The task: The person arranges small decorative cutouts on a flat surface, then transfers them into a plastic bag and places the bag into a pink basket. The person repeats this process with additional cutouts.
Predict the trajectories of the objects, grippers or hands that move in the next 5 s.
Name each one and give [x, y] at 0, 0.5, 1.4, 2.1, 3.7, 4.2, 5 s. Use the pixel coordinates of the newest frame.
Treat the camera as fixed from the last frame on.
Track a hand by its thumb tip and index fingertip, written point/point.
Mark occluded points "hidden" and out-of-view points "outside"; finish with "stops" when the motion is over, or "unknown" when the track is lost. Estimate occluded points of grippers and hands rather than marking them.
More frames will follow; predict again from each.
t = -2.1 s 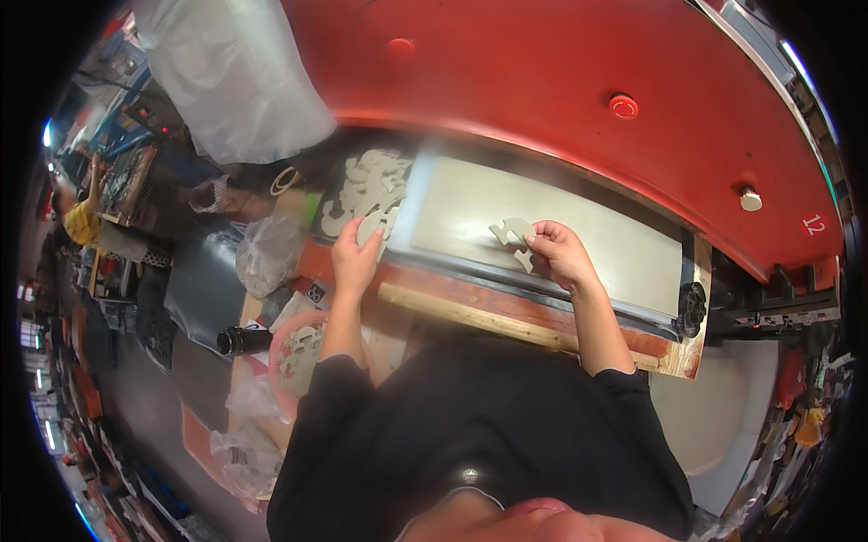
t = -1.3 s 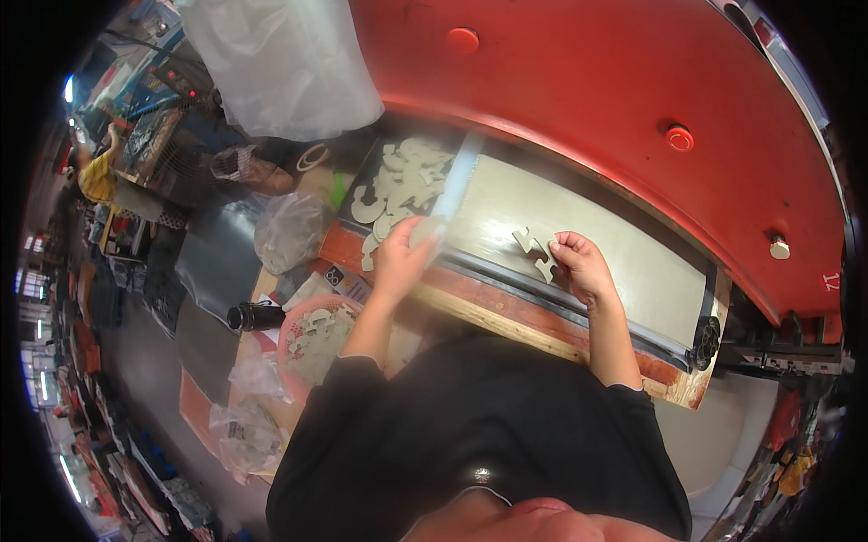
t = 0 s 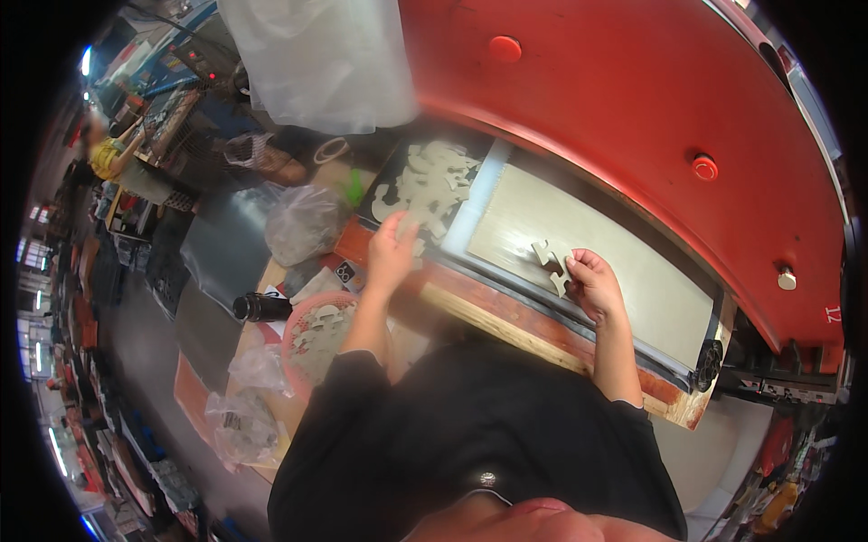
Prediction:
beige arch-shaped cutout: [555, 260] [580, 258] [583, 253] [579, 251] [465, 246] [393, 333] hidden
left hand: [417, 228]/[409, 213] [370, 203]/[375, 199] [421, 198]/[423, 199] [418, 203]/[409, 195] [444, 259]/[446, 255] [397, 339]/[410, 328] [257, 435]/[259, 431]
right hand: [568, 257]/[566, 259] [589, 259]/[588, 259] [590, 257]/[590, 258] [588, 257]/[587, 257] [483, 244]/[484, 245] [426, 356]/[416, 350] [411, 358]/[409, 350]

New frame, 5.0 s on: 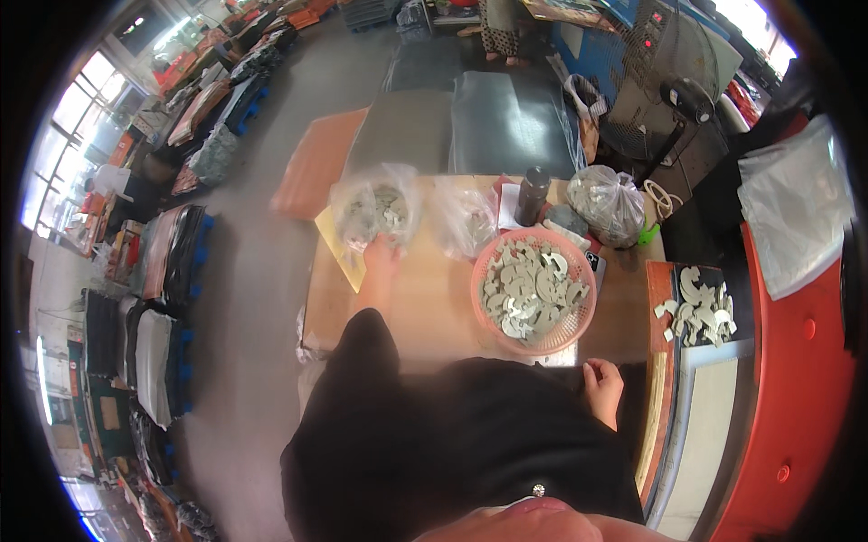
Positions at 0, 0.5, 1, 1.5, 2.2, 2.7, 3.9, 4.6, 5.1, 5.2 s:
pile of beige cutouts: [700, 310] [700, 310] [700, 310] [700, 310] [692, 305] [673, 305] [574, 287] hidden hidden hidden
pink plastic basket: [533, 290] [533, 290] [533, 290] [533, 290] [533, 290] [563, 295] [586, 294] [531, 296] [523, 282] [523, 282]
left hand: [382, 233]/[387, 233] [390, 206]/[391, 204] [387, 219]/[374, 219] [571, 312]/[576, 304] [466, 293]/[460, 286] [505, 315]/[511, 300] [531, 306]/[534, 289] [464, 306]/[468, 289] [434, 282]/[437, 267] [453, 270]/[456, 254]
right hand: [589, 367]/[593, 361] [577, 348]/[582, 343] [570, 349]/[576, 343] [638, 432]/[641, 433] [718, 305]/[737, 299] [685, 286]/[702, 279] [653, 275]/[676, 267] [616, 379]/[633, 367] [623, 484]/[633, 485] [625, 485]/[637, 485]

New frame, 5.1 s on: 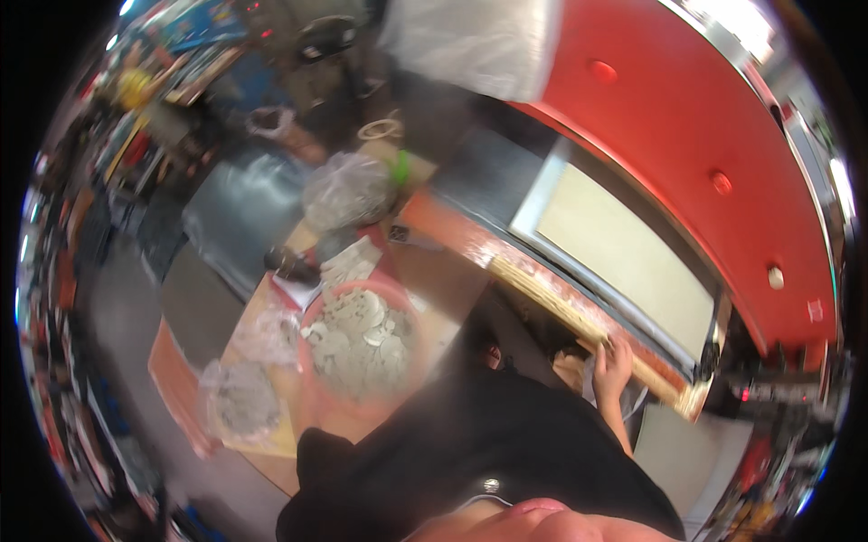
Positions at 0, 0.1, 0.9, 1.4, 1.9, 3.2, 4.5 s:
black oval cutting die: [708, 362] [708, 362] [708, 362] [708, 362] [710, 354] [597, 195] [621, 170]
left hand: [319, 394]/[309, 382] [314, 380]/[302, 367] [425, 219]/[423, 217] [353, 247]/[351, 235] [430, 255]/[427, 244] [535, 242]/[538, 236] [533, 287]/[536, 265]
right hand: [601, 347]/[609, 337] [604, 344]/[612, 333] [586, 358]/[595, 342] [617, 342]/[628, 333] [698, 359]/[716, 362] [568, 215]/[598, 190] [593, 301]/[612, 292]

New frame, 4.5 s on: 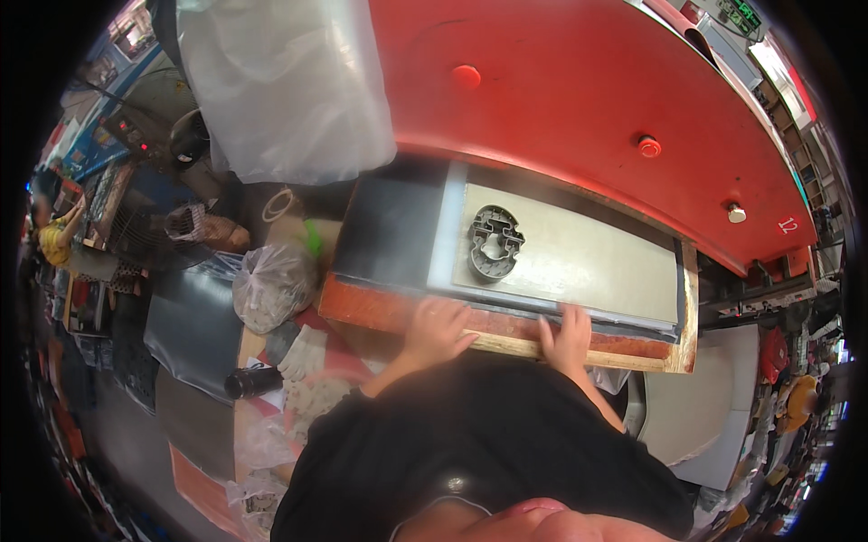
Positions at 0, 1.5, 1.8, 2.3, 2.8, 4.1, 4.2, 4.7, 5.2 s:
black oval cutting die: [494, 243] [494, 243] [494, 243] [494, 243] [483, 257] [551, 250] [553, 250] [559, 247] [542, 271]
sliding press tray with wooden handle: [522, 271] [548, 221] [544, 221] [528, 249] [513, 284] stops
beige notched arch cutout: hidden hidden hidden hidden hidden [503, 235] [503, 235] [481, 209] [400, 233]
left hand: [474, 332]/[468, 310] [489, 241]/[472, 218] [488, 240]/[471, 216] [447, 219]/[445, 220] [461, 246]/[453, 253] [467, 243]/[458, 249] [466, 245]/[457, 249] [478, 218]/[476, 209] [433, 250]/[415, 227]
right hand: [542, 318]/[559, 301] [626, 231]/[627, 237] [593, 244]/[600, 249] [537, 238]/[554, 222] [463, 266]/[478, 225] [568, 235]/[554, 213] [573, 236]/[556, 214] [575, 234]/[570, 206] [532, 265]/[550, 230]

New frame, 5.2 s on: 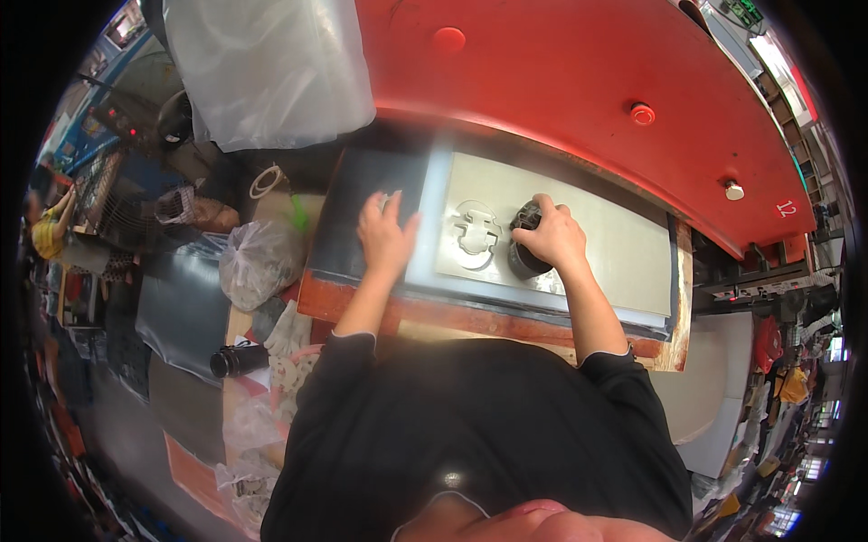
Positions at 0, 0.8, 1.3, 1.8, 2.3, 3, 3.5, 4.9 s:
black oval cutting die: [530, 240] [528, 239] [532, 222] [536, 166] hidden hidden [527, 188] [563, 234]
sliding press tray with wooden handle: [502, 257] [502, 257] [510, 232] [548, 198] [565, 191] [566, 193] [561, 229] [561, 229]
large beige material sheet: [559, 234] [559, 234] [559, 234] [572, 185] hidden hidden [603, 217] [603, 217]
left hand: [419, 220]/[400, 196] [455, 251]/[438, 222] [458, 233]/[440, 204] [504, 244]/[492, 224] [505, 218]/[497, 196] [506, 226]/[501, 200] [515, 222]/[503, 165] [537, 229]/[513, 198]
right hand: [521, 235]/[540, 201] [519, 239]/[535, 201] [544, 292]/[557, 290] [638, 200]/[638, 209] [658, 198]/[657, 205] [564, 230]/[575, 229] [518, 191]/[551, 165] [570, 224]/[571, 198]

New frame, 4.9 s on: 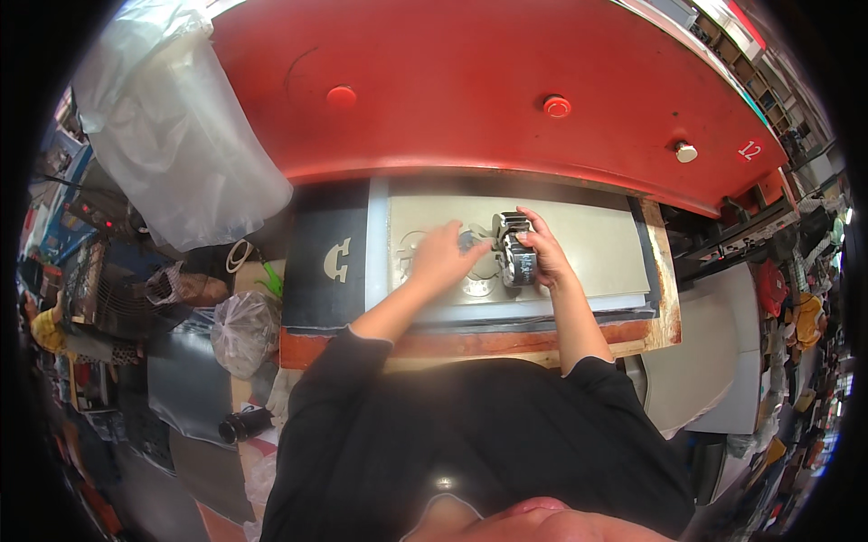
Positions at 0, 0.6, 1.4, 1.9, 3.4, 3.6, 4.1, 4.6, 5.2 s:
black oval cutting die: [514, 248] [511, 248] [513, 244] [558, 236] [518, 197] hidden hidden hidden [521, 221]
sliding press tray with wooden handle: [481, 271] [481, 271] [481, 271] [481, 271] [537, 236] [536, 229] [535, 224] [506, 222] [494, 258]
large beige material sheet: [519, 248] [519, 248] [519, 248] [513, 246] [540, 207] hidden hidden hidden [523, 235]
beige notched arch cutout: [473, 237] [475, 233] [354, 247] [351, 237] stops
left hand: [485, 251]/[457, 225] [475, 235]/[472, 225] [408, 249]/[390, 224] [490, 281]/[486, 244] [478, 295]/[474, 272] [470, 264]/[468, 240] [467, 254]/[462, 230] [473, 257]/[469, 231] [509, 257]/[496, 203]
right hand: [519, 237]/[517, 209] [512, 237]/[513, 207] [513, 233]/[513, 205] [552, 221]/[556, 195] [539, 248]/[544, 251] [662, 172]/[657, 177] [562, 214]/[568, 220] [540, 236]/[547, 239] [503, 235]/[527, 199]

